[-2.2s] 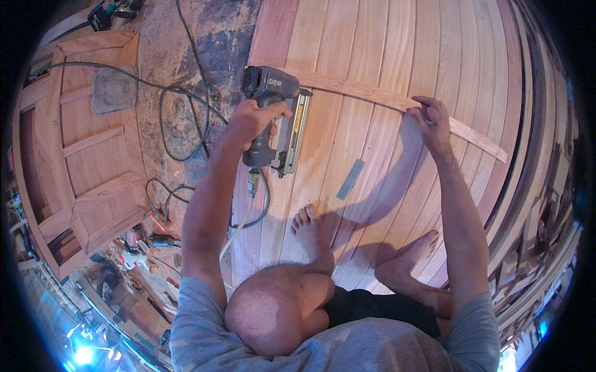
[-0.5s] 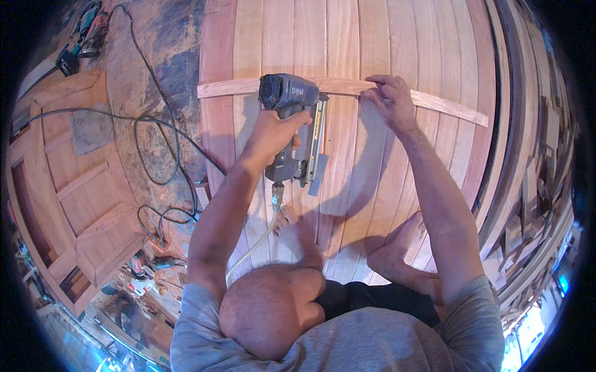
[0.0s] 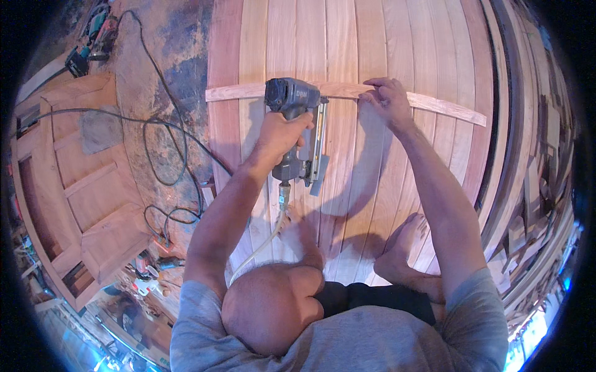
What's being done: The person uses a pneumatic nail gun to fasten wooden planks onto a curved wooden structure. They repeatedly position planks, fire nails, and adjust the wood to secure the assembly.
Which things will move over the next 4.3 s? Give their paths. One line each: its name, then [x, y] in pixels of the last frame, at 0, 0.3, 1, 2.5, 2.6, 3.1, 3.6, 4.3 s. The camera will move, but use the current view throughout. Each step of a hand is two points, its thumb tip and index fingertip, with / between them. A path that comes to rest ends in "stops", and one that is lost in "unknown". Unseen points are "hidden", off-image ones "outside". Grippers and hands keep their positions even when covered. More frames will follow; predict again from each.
pneumatic nail gun: [297, 125] [292, 128] [322, 129] [374, 131] [379, 132] [381, 132] [402, 135] [409, 135]
left hand: [310, 116]/[307, 126] [309, 118]/[306, 125] [333, 117]/[331, 122] [389, 121]/[387, 123] [394, 121]/[392, 124] [398, 121]/[395, 127] [418, 122]/[417, 129] [426, 125]/[422, 133]
right hand: [364, 96]/[372, 93] [421, 117]/[424, 104] [385, 171]/[387, 161] [388, 166]/[395, 160] [391, 163]/[400, 162] [393, 158]/[400, 161] [414, 161]/[423, 163] [418, 162]/[421, 164]

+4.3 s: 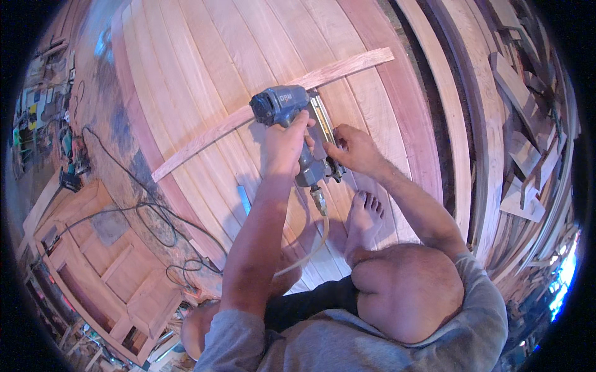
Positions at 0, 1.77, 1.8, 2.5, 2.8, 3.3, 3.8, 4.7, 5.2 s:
pneumatic nail gun: [299, 128] [415, 105] [415, 102] [412, 108] [386, 109] [384, 118] [345, 125] [347, 142] [356, 133]
left hand: [304, 111]/[309, 119] [389, 147]/[380, 145] [390, 147]/[382, 144] [381, 148]/[376, 153] [358, 154]/[356, 159] [353, 163]/[350, 160] [317, 184]/[297, 163] [323, 188]/[303, 178] [310, 209]/[297, 214]
right hand: [327, 147]/[340, 143] [413, 103]/[416, 98] [413, 101]/[417, 96] [403, 103]/[406, 97] [376, 111]/[376, 104] [376, 121]/[374, 112] [345, 130]/[340, 116] [345, 143]/[350, 138] [363, 131]/[363, 132]

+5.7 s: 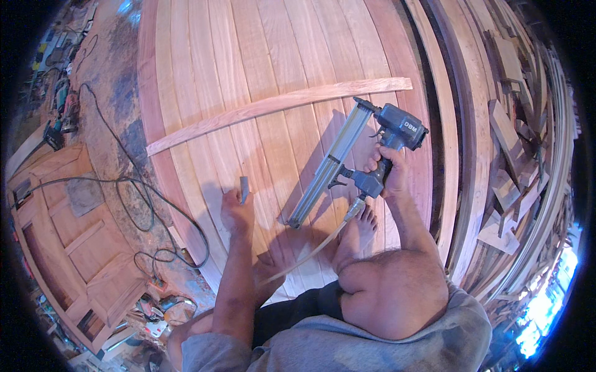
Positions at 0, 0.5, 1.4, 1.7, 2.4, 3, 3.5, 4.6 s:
pneumatic nail gun: [374, 146] [370, 151] [350, 157] [350, 159] [366, 170] [376, 177] [373, 178] [367, 175]
strip of nails: [244, 190] [245, 190] [283, 166] [328, 168] [318, 171] [312, 174] [312, 164] [304, 168]
left hand: [249, 196]/[239, 194] [247, 196]/[240, 194] [290, 168]/[281, 161] [311, 156]/[307, 153] [312, 154]/[313, 166] [310, 168]/[305, 166] [315, 176]/[303, 170] [298, 170]/[291, 170]
right hand: [383, 148]/[381, 147] [379, 149]/[377, 149] [350, 165]/[353, 162] [351, 165]/[351, 164] [369, 181]/[366, 180] [383, 182]/[379, 178] [378, 183]/[376, 179] [369, 178]/[371, 176]

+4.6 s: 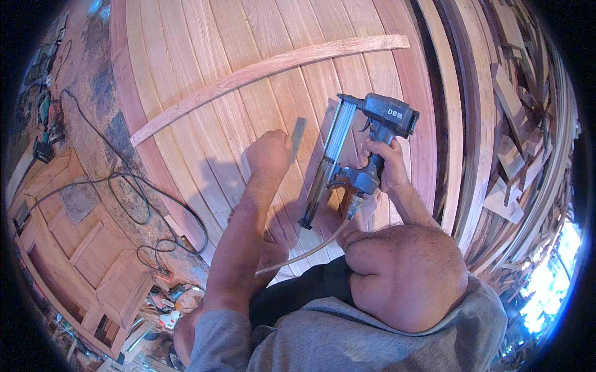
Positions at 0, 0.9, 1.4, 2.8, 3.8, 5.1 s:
pneumatic nail gun: [366, 140] [363, 142] [362, 140] [383, 122] [273, 158] [338, 98]
strip of nails: [297, 138] [297, 131] [312, 116] [355, 101] hidden hidden
left hand: [290, 139]/[283, 141] [296, 143]/[285, 141] [311, 130]/[304, 132] [314, 216]/[320, 180] [289, 176]/[282, 168] [318, 131]/[316, 131]
right hand: [369, 144]/[371, 141] [367, 143]/[369, 142] [364, 142]/[366, 141] [390, 117]/[388, 123] [328, 189]/[336, 181] [330, 96]/[334, 101]

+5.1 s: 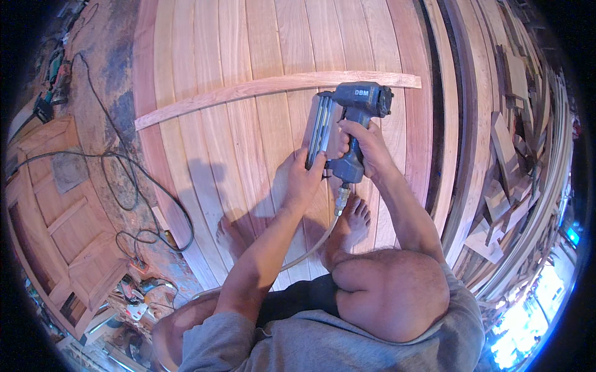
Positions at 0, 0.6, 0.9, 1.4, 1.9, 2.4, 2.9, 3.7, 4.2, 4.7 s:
pneumatic nail gun: [348, 126] [354, 122] [358, 119] [326, 125] [325, 131] [320, 130] [317, 129] [292, 127] [266, 129] [271, 126]
left hand: [322, 153]/[320, 152] [326, 152]/[319, 161] [335, 149]/[322, 158] [297, 154]/[295, 164] [276, 158]/[269, 167] [278, 162]/[275, 168] [273, 161]/[270, 167] [249, 163]/[251, 169] [225, 165]/[230, 173] [228, 164]/[232, 168]
right hand: [343, 122]/[346, 128] [348, 115]/[347, 116] [351, 116]/[345, 114] [312, 124]/[306, 120] [305, 133]/[297, 129] [281, 135]/[278, 126] [278, 129]/[277, 126] [241, 130]/[241, 128] [215, 138]/[212, 134] [218, 136]/[218, 131]

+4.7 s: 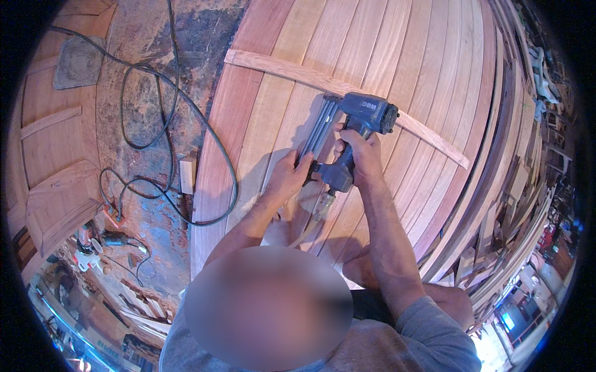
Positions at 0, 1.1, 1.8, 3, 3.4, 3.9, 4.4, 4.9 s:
pneumatic nail gun: [346, 136] [321, 125] [316, 143] [198, 254] [215, 228] [211, 232] stops
long thin wooden strip: [350, 91] [350, 91] [350, 91] [334, 146] [341, 141] [354, 146] [354, 148] [350, 152]
left hand: [310, 155]/[301, 159] [285, 148]/[282, 157] [295, 179]/[281, 152] [208, 278]/[201, 274] [219, 253]/[211, 246] [182, 98]/[178, 90] [201, 101]/[199, 89] [194, 112]/[196, 103]
right hand: [342, 132]/[338, 126] [314, 120]/[309, 114] [306, 136]/[300, 139] [385, 185]/[384, 179] [384, 185]/[385, 175] [446, 223]/[446, 221] [438, 214]/[434, 211] [438, 215]/[441, 208]

